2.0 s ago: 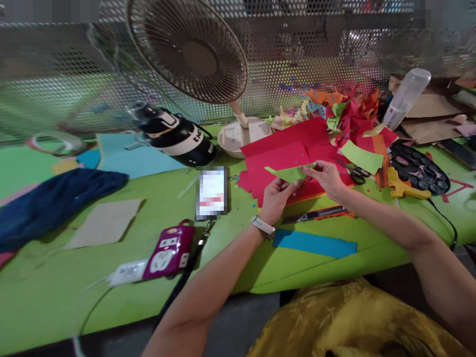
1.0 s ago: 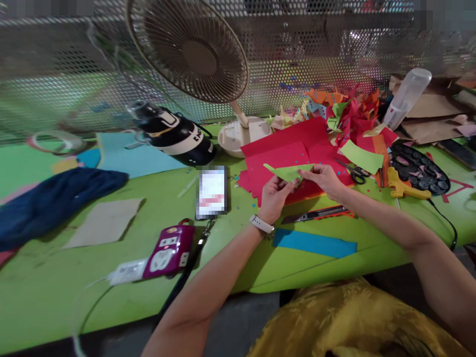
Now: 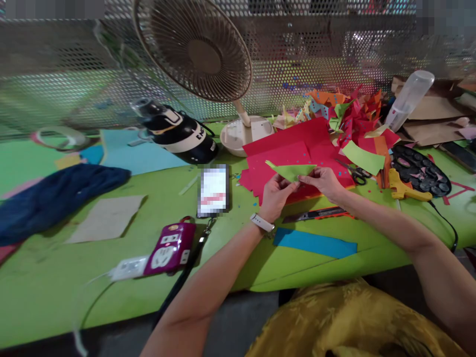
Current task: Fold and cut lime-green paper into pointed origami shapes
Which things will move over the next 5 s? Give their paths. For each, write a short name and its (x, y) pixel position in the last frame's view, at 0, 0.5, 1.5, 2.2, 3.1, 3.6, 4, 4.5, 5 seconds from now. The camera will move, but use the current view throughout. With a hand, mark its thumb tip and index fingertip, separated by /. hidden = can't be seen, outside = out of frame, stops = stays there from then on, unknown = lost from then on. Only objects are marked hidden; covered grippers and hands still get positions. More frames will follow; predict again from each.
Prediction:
folded lime-green origami paper: (293, 173) (292, 171) (303, 163) (295, 167) (290, 165) (280, 163) (281, 162) (285, 164) (286, 163)
black-handled scissors: (356, 173) (356, 173) (356, 173) (356, 173) (354, 171) (310, 192) stops
left hand: (301, 183)/(292, 178) (300, 182)/(291, 174) (288, 174)/(289, 176) (292, 174)/(291, 183) (288, 170)/(276, 189) (277, 169)/(276, 179) (278, 168)/(276, 175) (284, 169)/(281, 179) (285, 169)/(283, 179)
right hand: (296, 178)/(302, 182) (304, 168)/(309, 172) (301, 170)/(312, 170) (335, 162)/(335, 164) (360, 178)/(364, 175) (306, 192)/(321, 196) (310, 199)/(324, 200) stops

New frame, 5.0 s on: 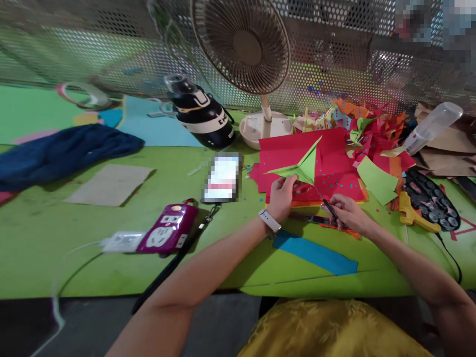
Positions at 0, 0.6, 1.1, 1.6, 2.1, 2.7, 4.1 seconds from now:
folded lime-green origami paper: (302, 168) (303, 169) (302, 168) (303, 168) (307, 169) (309, 171) (311, 172)
left hand: (300, 173)/(295, 182) (300, 173)/(295, 183) (300, 174)/(296, 183) (299, 173)/(295, 182) (303, 175)/(298, 185) (304, 177)/(299, 187) (308, 179)/(301, 190)

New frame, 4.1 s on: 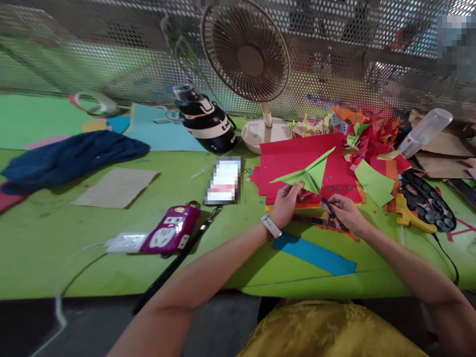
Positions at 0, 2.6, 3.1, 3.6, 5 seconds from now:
folded lime-green origami paper: (309, 175) (297, 171) (304, 178) (309, 187) (308, 183)
black-handled scissors: (325, 201) (364, 188) stops
left hand: (306, 181)/(300, 192) (293, 178)/(292, 184) (298, 181)/(296, 184) (302, 185)/(299, 180) (304, 181)/(303, 177)

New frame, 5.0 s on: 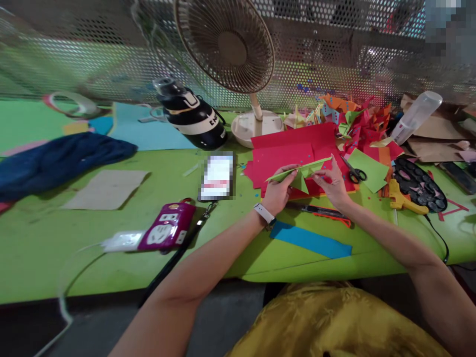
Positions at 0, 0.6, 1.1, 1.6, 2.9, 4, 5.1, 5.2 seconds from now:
folded lime-green origami paper: (301, 174) (301, 174) (302, 175) (306, 174) (311, 183) (310, 185) (311, 181) (311, 181)
left hand: (298, 172)/(296, 168) (299, 173)/(300, 167) (302, 179)/(305, 178) (274, 162)/(304, 171) (312, 190)/(311, 187) (313, 189)/(308, 189) stops
right hand: (312, 175)/(313, 175) (311, 177)/(309, 178) (311, 177)/(310, 179) (315, 172)/(315, 176) (317, 181)/(320, 182) stops

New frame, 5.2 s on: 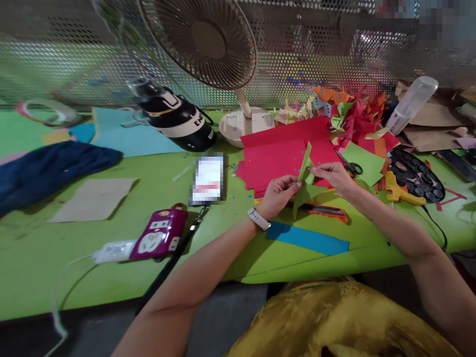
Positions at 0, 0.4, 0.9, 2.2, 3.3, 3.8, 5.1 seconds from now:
left hand: (306, 183)/(304, 185) (305, 181)/(303, 181) (306, 183)/(301, 182) (299, 180)/(293, 179) (294, 169)/(296, 167) stops
right hand: (307, 168)/(312, 179) (303, 171)/(320, 181) (302, 174)/(319, 182) (320, 167)/(311, 163) (307, 180)/(300, 183) (306, 183)/(299, 184) (304, 180)/(302, 181)

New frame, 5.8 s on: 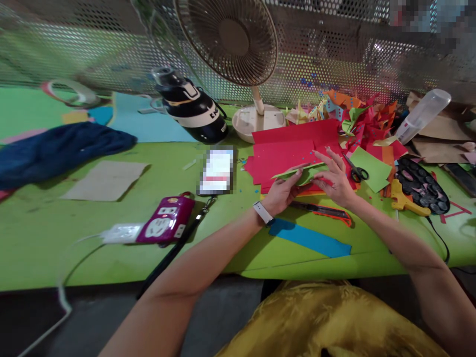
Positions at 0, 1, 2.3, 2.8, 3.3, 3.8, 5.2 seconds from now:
folded lime-green origami paper: (306, 174) (302, 178) (309, 170) stops
left hand: (304, 170)/(306, 168) (312, 184)/(313, 168) (304, 181)/(307, 175) (300, 178)/(310, 171) (304, 175)/(306, 174) (309, 178)/(305, 179) (308, 175)/(307, 176)
right hand: (311, 179)/(311, 180) (314, 175)/(315, 176) (306, 182)/(308, 185) (315, 173)/(316, 180) stops

